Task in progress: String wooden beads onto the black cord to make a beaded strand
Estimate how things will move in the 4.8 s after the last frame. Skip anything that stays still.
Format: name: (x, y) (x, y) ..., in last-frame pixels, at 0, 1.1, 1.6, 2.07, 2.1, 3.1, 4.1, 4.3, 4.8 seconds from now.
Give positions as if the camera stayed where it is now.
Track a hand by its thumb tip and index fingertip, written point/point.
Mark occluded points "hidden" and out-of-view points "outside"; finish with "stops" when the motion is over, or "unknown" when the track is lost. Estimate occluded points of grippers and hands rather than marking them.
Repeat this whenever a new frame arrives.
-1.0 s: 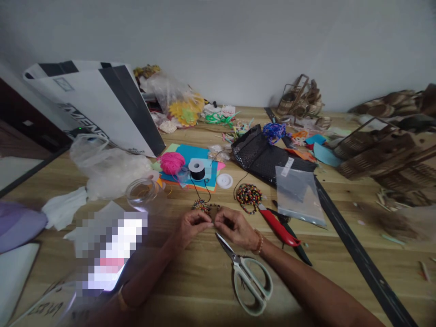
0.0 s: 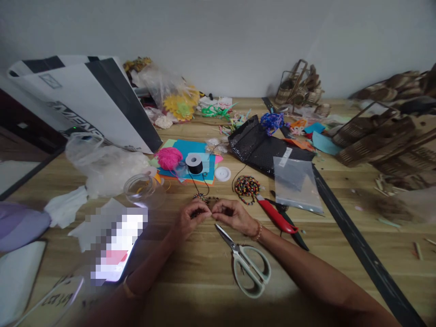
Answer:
left hand: (211, 213)/(209, 217) (210, 213)/(208, 216) (203, 205)/(204, 206) (201, 209)/(203, 213) (201, 210)/(202, 213) (204, 209)/(205, 210) (208, 213)/(209, 213) stops
right hand: (211, 217)/(213, 216) (212, 214)/(213, 216) (220, 204)/(222, 207) (216, 209)/(219, 211) (216, 208)/(219, 211) (214, 210)/(218, 214) (212, 215)/(215, 218) stops

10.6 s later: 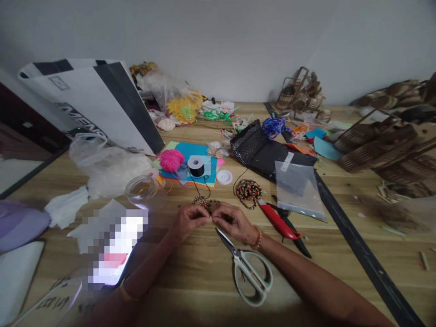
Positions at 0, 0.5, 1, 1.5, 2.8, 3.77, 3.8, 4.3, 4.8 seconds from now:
left hand: (212, 221)/(207, 220) (212, 218)/(208, 220) (211, 218)/(210, 221) (211, 217)/(211, 219) (204, 210)/(204, 211) (203, 214)/(204, 216) (204, 213)/(204, 215) (209, 214)/(208, 218) (210, 215)/(208, 219)
right hand: (213, 219)/(213, 222) (217, 213)/(216, 216) (219, 208)/(218, 211) (214, 220)/(212, 218) (216, 213)/(218, 217) (218, 211)/(220, 215) (218, 211)/(220, 216) (217, 220)/(217, 224) (216, 220)/(216, 224)

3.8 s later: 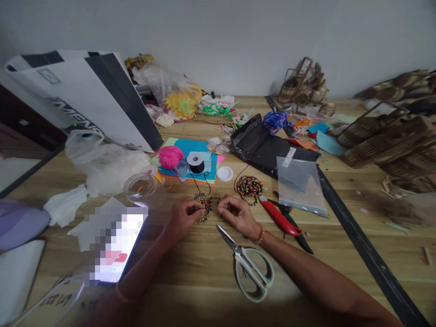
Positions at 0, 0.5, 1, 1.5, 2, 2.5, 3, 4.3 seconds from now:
left hand: (204, 211)/(204, 212) (210, 212)/(208, 215) (211, 213)/(209, 216) (211, 213)/(209, 216) (210, 213)/(210, 215) (211, 216)/(211, 218) (211, 214)/(209, 219) (203, 206)/(204, 209)
right hand: (218, 209)/(220, 213) (217, 217)/(217, 221) (217, 218)/(217, 222) (216, 217)/(217, 222) (217, 217)/(217, 222) (215, 218)/(216, 222) (215, 220)/(215, 222) (217, 211)/(218, 215)

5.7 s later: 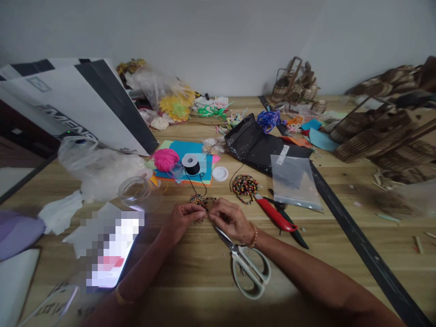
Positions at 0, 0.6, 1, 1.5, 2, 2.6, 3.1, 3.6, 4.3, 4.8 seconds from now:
black cord strung with wooden beads: (211, 203) (210, 204) (210, 203) (210, 204) (210, 204) (210, 205) (211, 206) (211, 207) (215, 212) (208, 207)
left hand: (205, 214)/(205, 213) (205, 213)/(205, 212) (205, 214)/(205, 212) (206, 217)/(205, 217) (206, 217)/(203, 219) (207, 216)/(205, 220) (205, 214)/(205, 219) (202, 211)/(202, 214) (196, 211)/(198, 213) (192, 214)/(195, 216)
right hand: (211, 217)/(212, 221) (211, 216)/(211, 221) (210, 216)/(211, 220) (210, 217)/(210, 222) (209, 219)/(210, 222) (213, 212)/(211, 209) (213, 212)/(209, 210) (212, 213)/(214, 215) (240, 214)/(240, 213) (206, 227)/(211, 227)

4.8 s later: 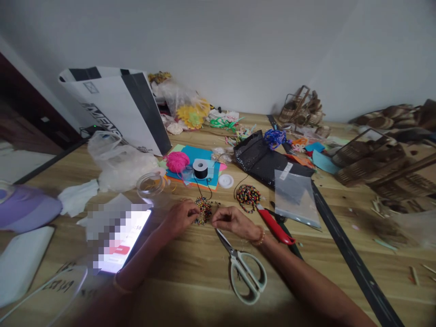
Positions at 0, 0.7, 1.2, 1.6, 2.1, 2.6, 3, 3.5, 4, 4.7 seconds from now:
small wooden bead: hidden hidden hidden hidden (201, 201) (206, 206) (211, 211) stops
left hand: (197, 214)/(200, 217) (200, 215)/(202, 216) (201, 214)/(204, 216) (199, 213)/(202, 217) (201, 204)/(201, 202) (207, 207)/(204, 206) (211, 213)/(208, 210) stops
right hand: (211, 226)/(214, 228) (210, 219)/(213, 223) (211, 218)/(211, 221) (211, 219)/(210, 222) (213, 216)/(211, 218) (214, 215)/(214, 217) (214, 215)/(215, 219) stops

